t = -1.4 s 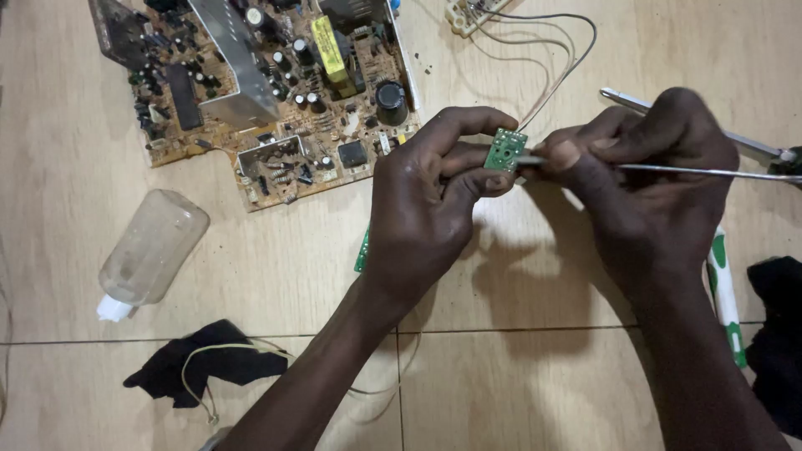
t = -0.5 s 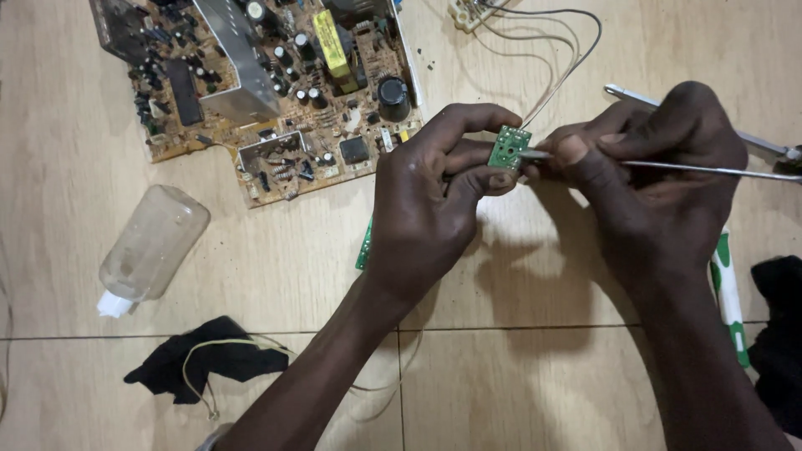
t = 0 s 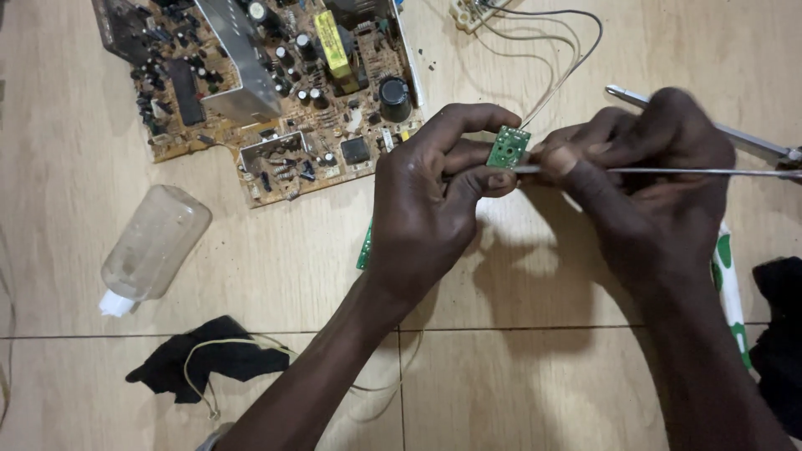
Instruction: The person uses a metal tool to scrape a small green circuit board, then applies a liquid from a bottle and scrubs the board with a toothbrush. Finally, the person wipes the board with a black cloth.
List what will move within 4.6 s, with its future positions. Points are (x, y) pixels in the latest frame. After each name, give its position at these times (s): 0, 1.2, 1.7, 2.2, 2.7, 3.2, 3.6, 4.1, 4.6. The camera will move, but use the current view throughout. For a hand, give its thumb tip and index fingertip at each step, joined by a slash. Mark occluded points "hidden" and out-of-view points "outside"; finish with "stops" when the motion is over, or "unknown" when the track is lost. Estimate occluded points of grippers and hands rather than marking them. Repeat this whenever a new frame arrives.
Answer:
small green circuit board with wires: (509, 148) (507, 149) (510, 148) (511, 148) (514, 151) (519, 159) stops
thin metal scraping tool: (667, 170) (664, 165) (667, 160) (662, 163) (660, 153) (652, 140) (650, 137) (640, 138) (646, 128)
left hand: (506, 171)/(518, 129) (503, 170)/(516, 130) (506, 167)/(522, 124) (504, 170)/(522, 129) (493, 176)/(531, 132) (486, 177)/(536, 138) (477, 185)/(535, 141) (487, 182)/(537, 141) (493, 178)/(534, 136)
right hand: (548, 150)/(626, 165) (546, 149)/(623, 163) (555, 137)/(621, 151) (544, 149)/(613, 160) (562, 138)/(616, 146) (565, 141)/(619, 144) (559, 140)/(610, 154) (554, 134)/(596, 148) (564, 127)/(605, 132)

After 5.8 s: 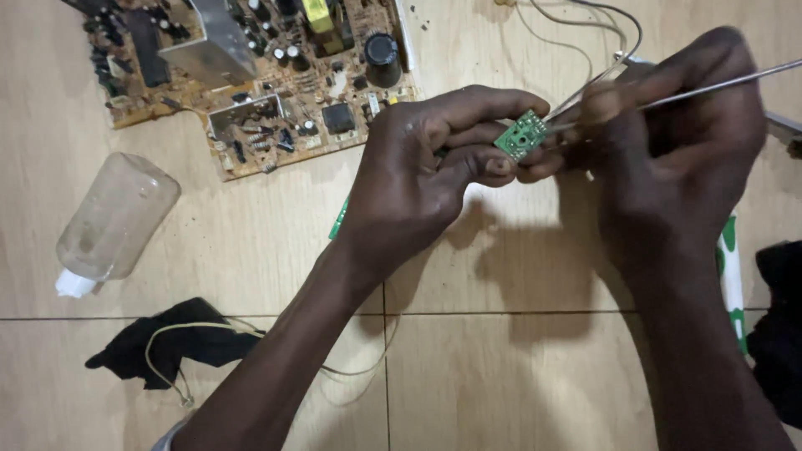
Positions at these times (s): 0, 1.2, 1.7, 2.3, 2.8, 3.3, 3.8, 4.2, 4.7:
thin metal scraping tool: (683, 95) (669, 111) (650, 112) (655, 123) (659, 134) (657, 127) (653, 120) stops
left hand: (482, 161)/(535, 107) (489, 161)/(533, 114) (500, 151)/(539, 106) (507, 152)/(539, 104) (505, 148)/(538, 101) (492, 145)/(537, 99) (483, 150)/(535, 102) stops
right hand: (592, 78)/(635, 95) (578, 94)/(622, 116) (560, 99)/(607, 127) (589, 83)/(637, 123) (577, 92)/(616, 131) (580, 86)/(633, 128) (563, 90)/(600, 124) (579, 86)/(630, 111) (583, 82)/(637, 118)

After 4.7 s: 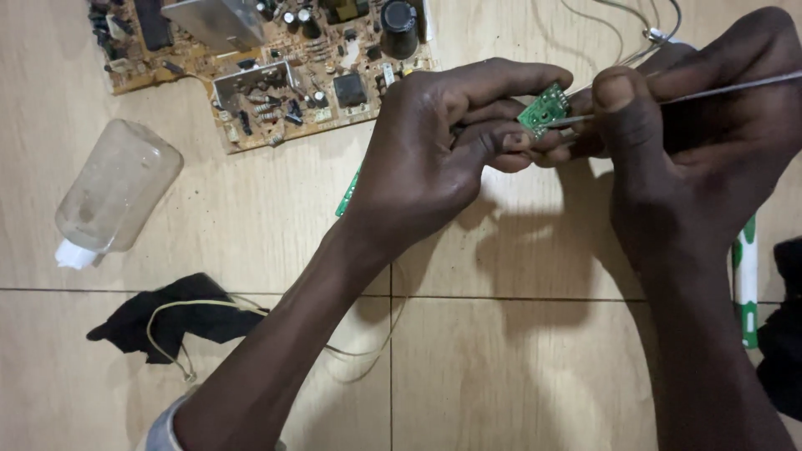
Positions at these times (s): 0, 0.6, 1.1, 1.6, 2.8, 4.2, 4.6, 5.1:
small green circuit board with wires: (544, 110) (545, 108) (545, 108) (545, 110) (547, 116) (530, 83) stops
thin metal scraping tool: (693, 96) (697, 88) (698, 90) (691, 90) (708, 97) (686, 124) (682, 123) (679, 122)
left hand: (502, 130)/(564, 80) (510, 129)/(566, 78) (501, 129)/(565, 78) (514, 128)/(567, 82) (506, 134)/(570, 84) (520, 110)/(538, 58) (535, 104)/(537, 53) (529, 105)/(536, 53)
right hand: (615, 56)/(671, 95) (608, 60)/(664, 83) (623, 49)/(666, 77) (602, 70)/(653, 90) (609, 65)/(667, 97) (569, 104)/(655, 113) (560, 105)/(647, 119) (558, 104)/(641, 113)

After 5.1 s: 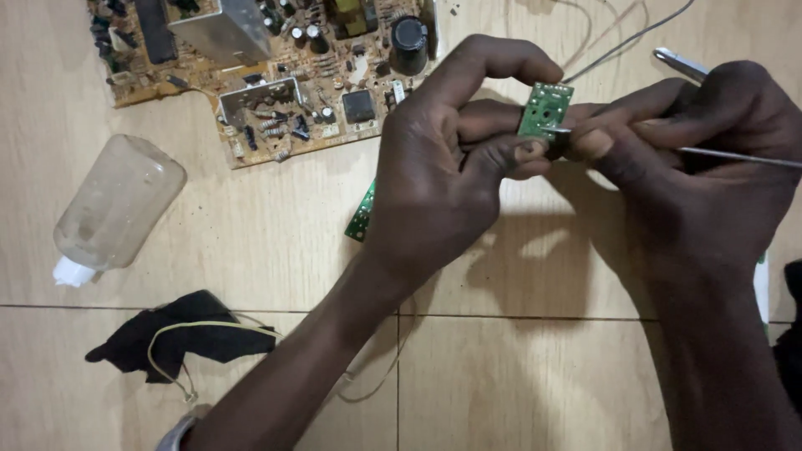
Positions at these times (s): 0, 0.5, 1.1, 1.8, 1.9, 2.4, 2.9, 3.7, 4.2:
small green circuit board with wires: (545, 111) (545, 112) (546, 107) (553, 113) (549, 108) (556, 116) (566, 139) (549, 117) (542, 122)
thin metal scraping tool: (697, 150) (701, 154) (702, 153) (702, 161) (721, 152) (730, 144) (723, 153) (718, 146) (718, 147)
left hand: (546, 133)/(555, 81) (543, 138)/(553, 80) (550, 137)/(550, 75) (545, 135)/(565, 84) (545, 130)/(556, 74) (544, 136)/(567, 83) (519, 161)/(590, 112) (550, 121)/(582, 98) (545, 119)/(576, 103)
right hand: (571, 127)/(656, 140) (586, 123)/(670, 146) (586, 128)/(682, 142) (572, 133)/(656, 153) (609, 124)/(690, 138) (638, 109)/(715, 132) (586, 114)/(690, 141) (606, 111)/(684, 133) (598, 117)/(680, 148)

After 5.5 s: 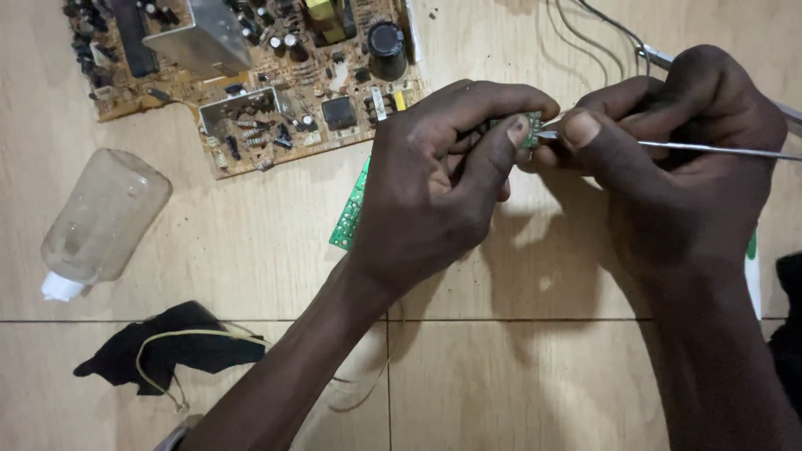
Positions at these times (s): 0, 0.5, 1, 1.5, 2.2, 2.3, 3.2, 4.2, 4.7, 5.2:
thin metal scraping tool: (682, 147) (686, 146) (688, 144) (677, 149) (668, 151) (679, 145) (682, 145) (669, 161) (667, 169) (669, 169)
right hand: (567, 118)/(643, 144) (570, 116)/(643, 142) (583, 112)/(662, 136) (566, 120)/(642, 142) (554, 124)/(639, 148) (565, 116)/(645, 141) (575, 110)/(665, 125) (568, 102)/(658, 134) (567, 99)/(659, 146) (567, 98)/(656, 139)

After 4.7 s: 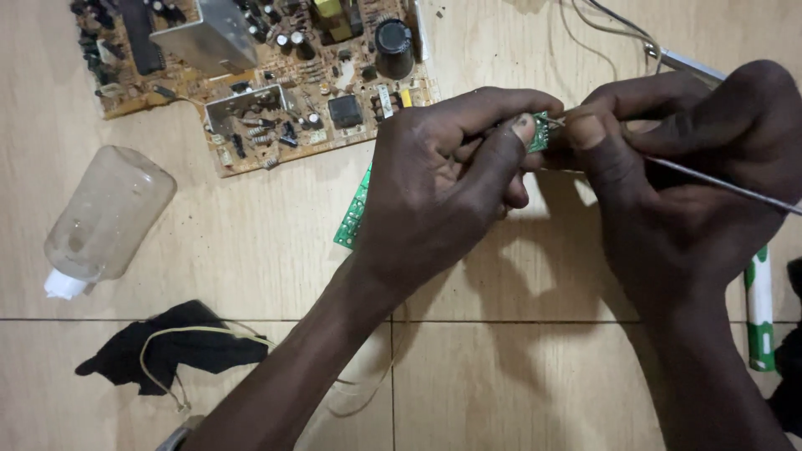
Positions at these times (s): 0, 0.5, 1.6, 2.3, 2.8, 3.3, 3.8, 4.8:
small green circuit board with wires: (530, 132) (531, 131) (534, 128) (539, 128) (527, 128) (563, 148) (562, 144) (561, 121)
thin metal scraping tool: (679, 168) (682, 168) (696, 154) (746, 162) (697, 266) (575, 310) stops
green and white toothbrush: (759, 257) (759, 257) (759, 257) (759, 257) (759, 257) (757, 233) (748, 260) (676, 228)
left hand: (526, 125)/(561, 115) (528, 123)/(560, 113) (530, 122)/(560, 113) (537, 124)/(569, 114) (526, 118)/(565, 92) (551, 193)/(596, 100) (550, 173)/(600, 90) (554, 160)/(586, 89)
right hand: (574, 98)/(669, 145) (575, 98)/(665, 139) (605, 91)/(679, 123) (606, 99)/(691, 123) (615, 244)/(641, 256) (743, 255)/(794, 248) (733, 282)/(743, 272) (701, 257)/(693, 236)

